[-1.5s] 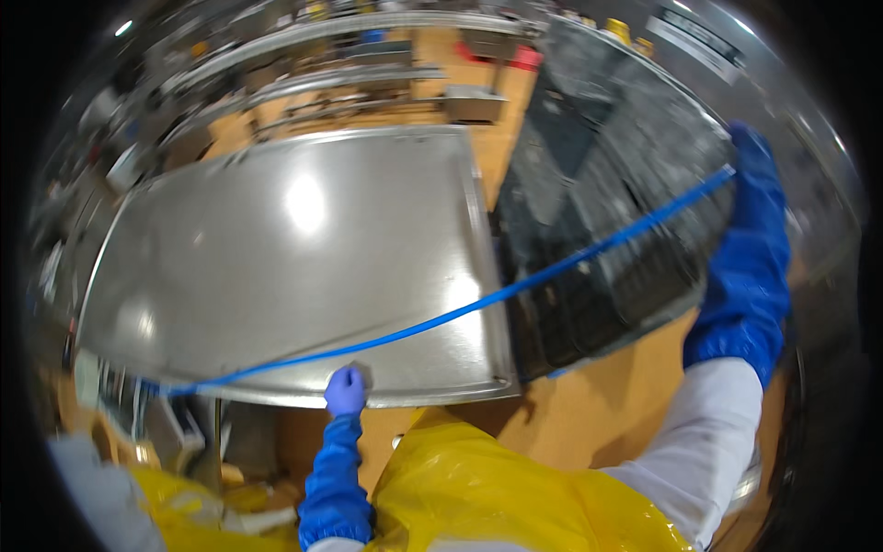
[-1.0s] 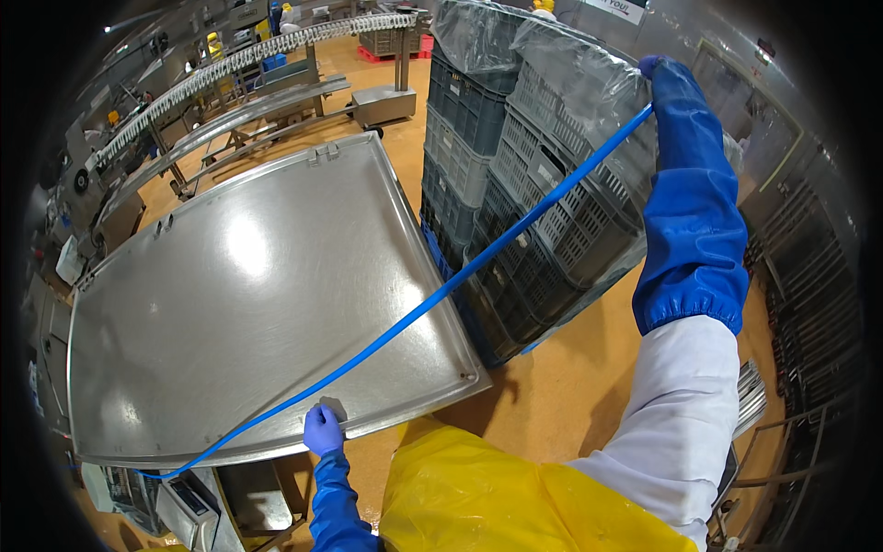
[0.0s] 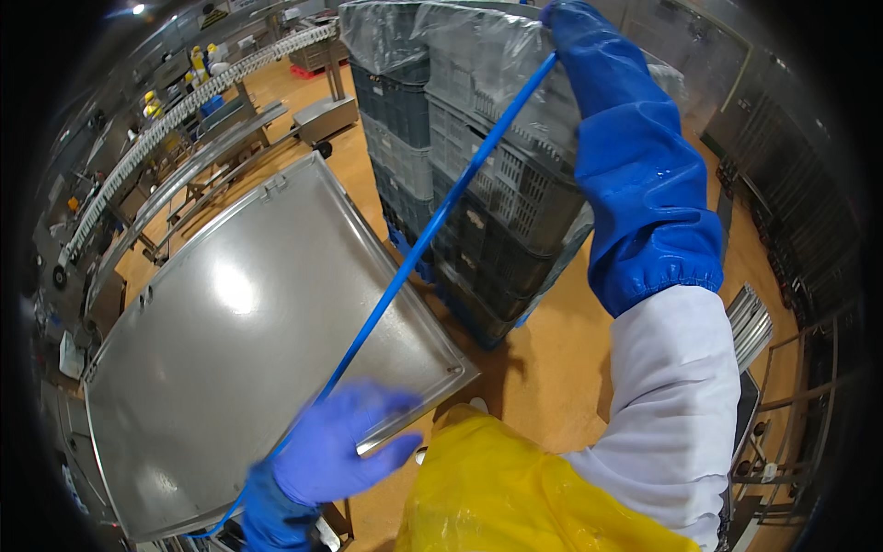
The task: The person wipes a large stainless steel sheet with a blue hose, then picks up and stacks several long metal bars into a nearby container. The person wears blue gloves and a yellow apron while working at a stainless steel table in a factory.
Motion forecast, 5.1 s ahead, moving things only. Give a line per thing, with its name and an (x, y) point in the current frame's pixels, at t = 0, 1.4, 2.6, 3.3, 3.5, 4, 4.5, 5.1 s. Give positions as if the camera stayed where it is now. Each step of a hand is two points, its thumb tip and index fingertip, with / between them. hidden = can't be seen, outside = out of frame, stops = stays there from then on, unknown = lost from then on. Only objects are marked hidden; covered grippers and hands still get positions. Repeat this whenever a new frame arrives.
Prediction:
blue hose: hidden hidden hidden (441, 145) (451, 174) (428, 263) (474, 306) (473, 301)
left hand: (411, 443)/(408, 404) (621, 22)/(618, 24) (591, 37)/(583, 34) (432, 40)/(399, 33) (446, 55)/(423, 46) (329, 306)/(319, 292) (315, 437)/(310, 423) (327, 443)/(322, 426)

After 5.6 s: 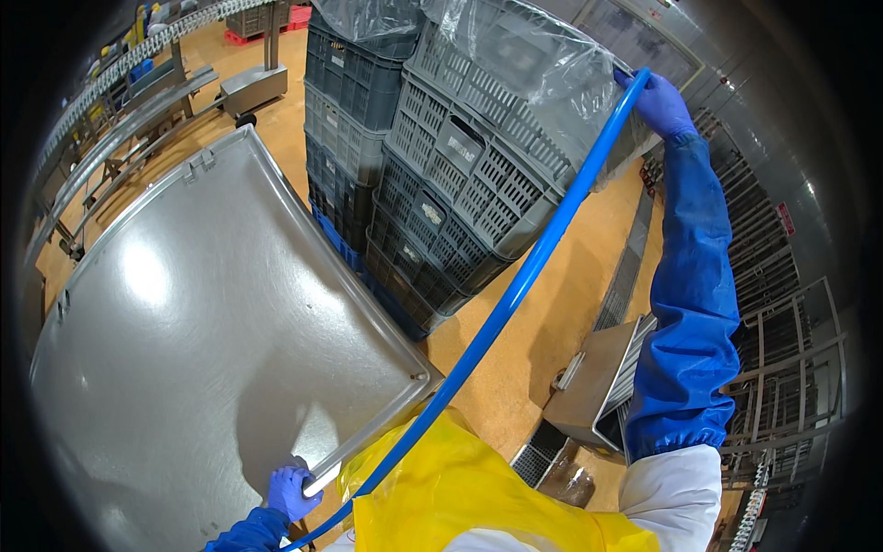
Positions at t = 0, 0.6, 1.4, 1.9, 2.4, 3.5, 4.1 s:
blue hose: (494, 326) (492, 325) (490, 320) (493, 319) (491, 253) (583, 116) (549, 125)
left hand: (320, 497)/(308, 479) (321, 497)/(308, 479) (323, 497)/(308, 477) (323, 497)/(310, 477) (325, 475)/(318, 470) (401, 407)/(392, 402) (380, 419)/(371, 416)
right hand: (619, 78)/(629, 81) (617, 78)/(626, 82) (619, 75)/(627, 78) (622, 76)/(629, 79) (637, 69)/(642, 71) (688, 114)/(687, 112) (675, 97)/(673, 93)

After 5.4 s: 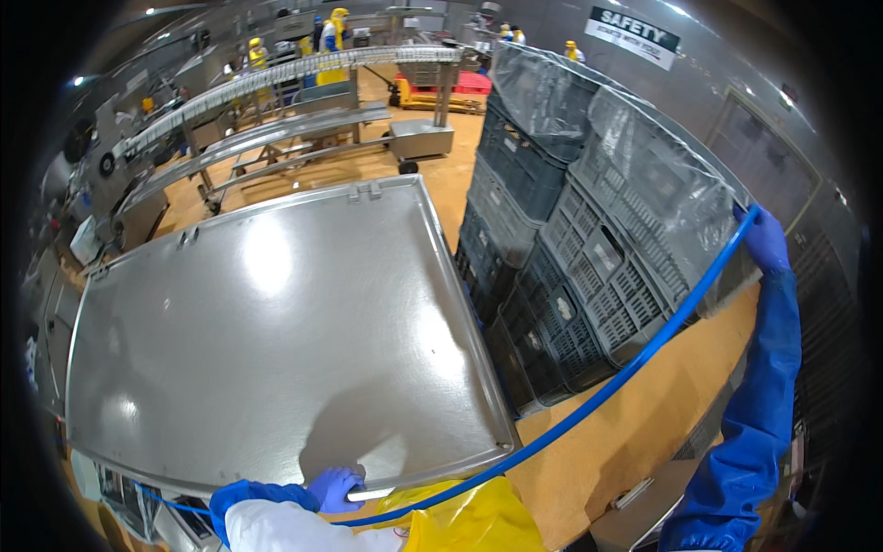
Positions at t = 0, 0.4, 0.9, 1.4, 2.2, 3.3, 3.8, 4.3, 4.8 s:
blue hose: (586, 408) (579, 411) (580, 413) (574, 414) (591, 379) (593, 369) (595, 370) (594, 366) (592, 363)
left hand: (361, 506)/(360, 487) (359, 506)/(358, 488) (361, 506)/(360, 486) (369, 502)/(368, 482) (386, 497)/(385, 480) (393, 495)/(390, 479) (395, 495)/(391, 481) (399, 487)/(394, 482) unknown

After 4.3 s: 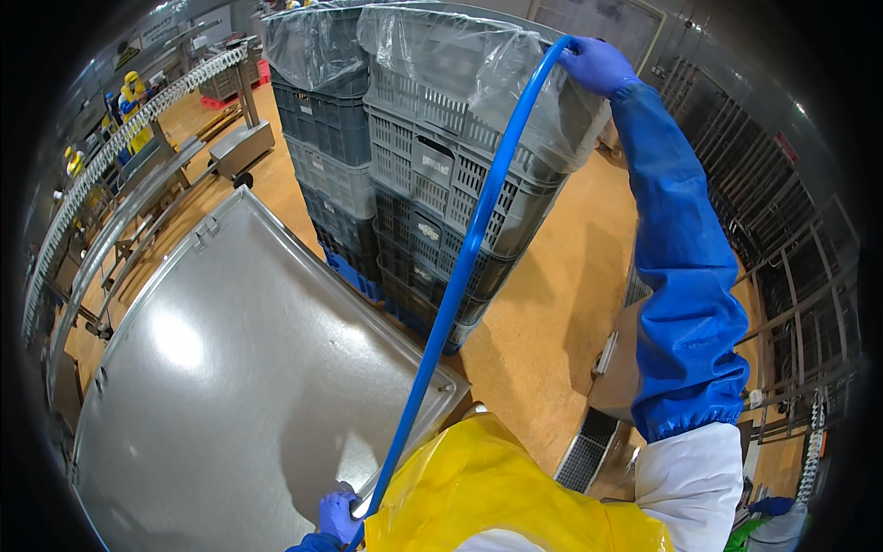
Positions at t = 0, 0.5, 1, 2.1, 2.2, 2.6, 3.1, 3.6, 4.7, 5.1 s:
blue hose: (450, 304) (448, 301) (447, 299) (394, 289) (412, 289) (446, 272) (400, 293) (432, 254) (444, 302) (435, 301)
right hand: (559, 53)/(562, 51) (560, 53)/(565, 52) (559, 52)/(564, 50) (563, 47)/(574, 45) (566, 50)/(577, 49) (566, 54)/(577, 53) (570, 54)/(578, 54) (582, 52)/(587, 51) (556, 53)/(562, 53) (557, 54)/(561, 54)

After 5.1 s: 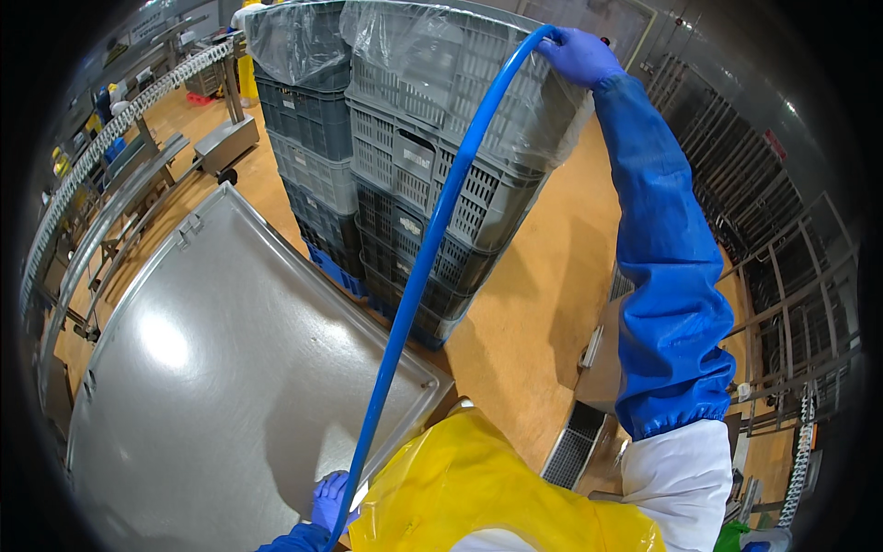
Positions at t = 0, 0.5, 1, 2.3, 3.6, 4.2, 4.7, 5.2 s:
blue hose: (411, 297) (408, 295) (421, 286) (406, 288) (422, 305) (427, 326) (421, 319) (407, 290)
left hand: (358, 509)/(349, 481) (358, 510)/(351, 480) (358, 504)/(350, 471) (363, 506)/(356, 481) (350, 517)/(344, 494) (344, 524)/(336, 503) (345, 520)/(340, 500) (357, 503)/(350, 485)
right hand: (538, 43)/(543, 42) (535, 43)/(541, 42) (559, 45)/(565, 42) (540, 43)/(545, 41) (528, 36)/(539, 34) (525, 39)/(536, 39) (524, 38)/(535, 37) (532, 33)/(545, 34)

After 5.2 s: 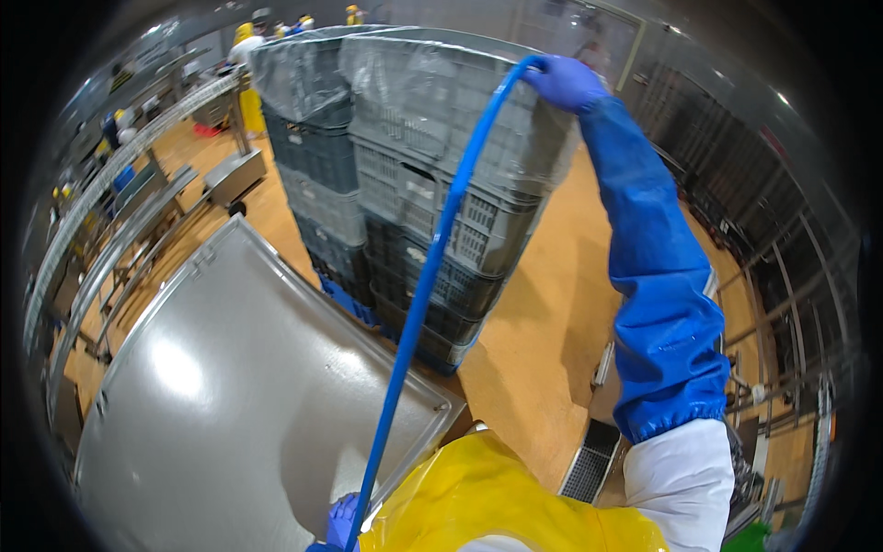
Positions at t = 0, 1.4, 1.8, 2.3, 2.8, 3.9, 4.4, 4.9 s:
blue hose: (415, 317) (412, 303) (406, 300) (413, 295) (412, 300) (412, 297) (411, 304) (413, 314)

